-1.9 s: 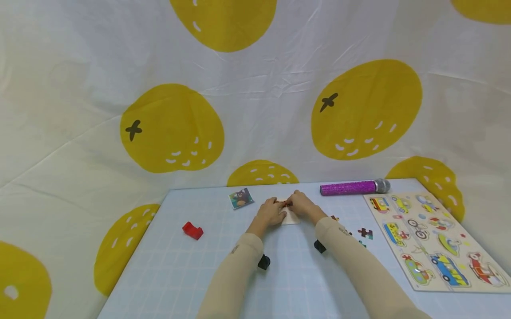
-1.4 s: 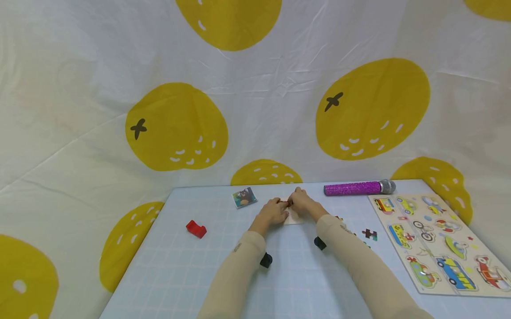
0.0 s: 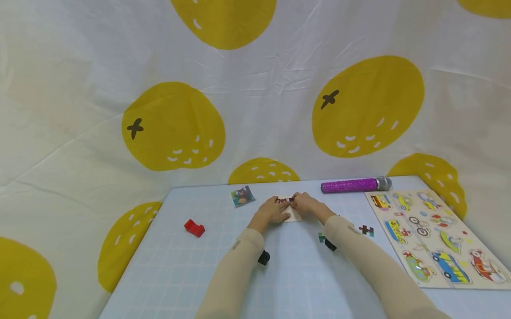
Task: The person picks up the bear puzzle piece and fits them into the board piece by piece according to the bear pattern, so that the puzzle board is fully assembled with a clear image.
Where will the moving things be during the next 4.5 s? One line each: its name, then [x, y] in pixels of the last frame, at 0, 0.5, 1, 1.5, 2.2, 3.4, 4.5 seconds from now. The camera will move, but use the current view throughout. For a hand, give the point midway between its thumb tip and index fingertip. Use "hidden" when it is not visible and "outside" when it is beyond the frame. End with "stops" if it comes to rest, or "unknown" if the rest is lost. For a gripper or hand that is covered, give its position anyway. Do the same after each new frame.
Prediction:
brown and orange puzzle piece: hidden hidden [343, 232] [343, 232] [343, 229] [326, 174] [300, 194]
left hand: [289, 209] [291, 214] [291, 213] [291, 213] [279, 211] [279, 216] [279, 215]
right hand: [293, 208] [295, 214] [304, 204] [340, 224] [345, 234] [331, 172] [307, 193]

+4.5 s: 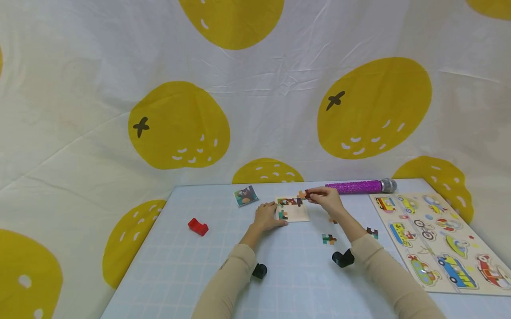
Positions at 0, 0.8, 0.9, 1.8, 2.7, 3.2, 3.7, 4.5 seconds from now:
brown and orange puzzle piece: [304, 195] [299, 213] [300, 214] [299, 213] [299, 214] [294, 200] [299, 184] [291, 212]
right hand: [311, 194] [301, 215] [299, 216] [299, 216] [299, 216] [297, 199] [303, 182] [292, 214]

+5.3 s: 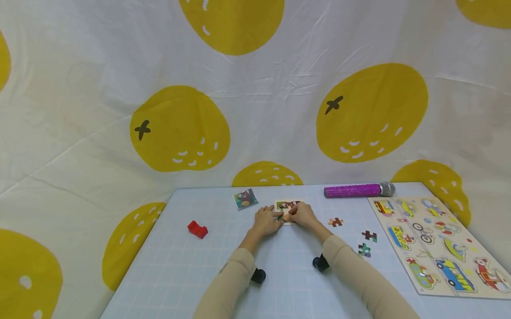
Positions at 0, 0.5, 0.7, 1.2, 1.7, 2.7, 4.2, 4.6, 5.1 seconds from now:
green, teal and orange puzzle piece: [327, 242] [327, 242] [327, 242] [327, 242] [327, 242] [327, 242] [327, 242] [321, 222] [319, 201]
right hand: [288, 218] [287, 220] [287, 221] [287, 221] [288, 225] [297, 219] [329, 245] [320, 226] [321, 202]

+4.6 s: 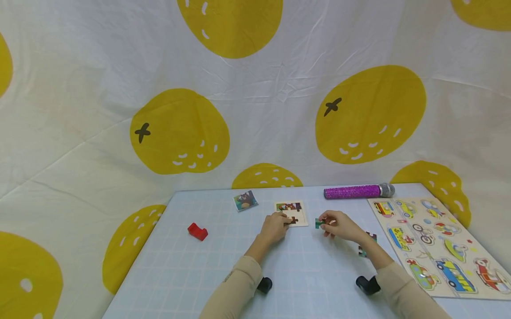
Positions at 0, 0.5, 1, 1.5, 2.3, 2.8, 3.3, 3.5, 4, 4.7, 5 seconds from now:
green, teal and orange puzzle piece: [321, 223] [318, 202] [316, 176] [314, 169] [324, 162] [323, 164] [319, 165] [316, 166] [315, 168] [308, 170] [300, 181]
right hand: [320, 227] [321, 203] [321, 179] [319, 172] [328, 164] [324, 163] [320, 164] [320, 168] [320, 163] [314, 172] [304, 181]

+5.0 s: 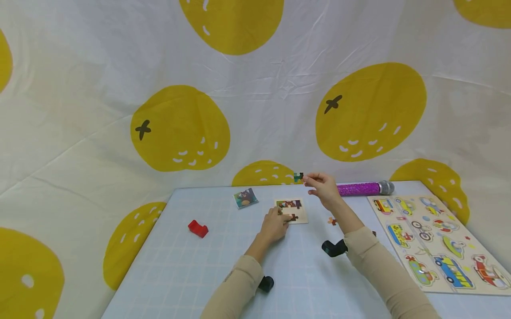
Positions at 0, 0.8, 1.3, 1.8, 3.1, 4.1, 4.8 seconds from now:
green, teal and orange puzzle piece: [300, 178] [287, 194] [292, 176] [297, 169] [301, 166] [302, 167] [293, 179]
right hand: [304, 179] [291, 195] [296, 179] [300, 169] [305, 168] [307, 169] [295, 174]

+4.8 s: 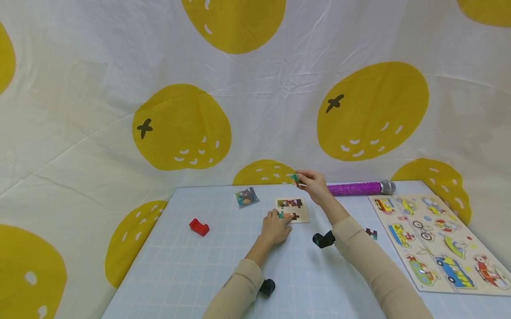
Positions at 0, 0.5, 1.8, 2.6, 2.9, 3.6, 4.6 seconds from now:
green, teal and orange puzzle piece: [295, 178] [293, 180] [287, 188] [285, 209] stops
right hand: [296, 173] [295, 174] [290, 186] [287, 207] stops

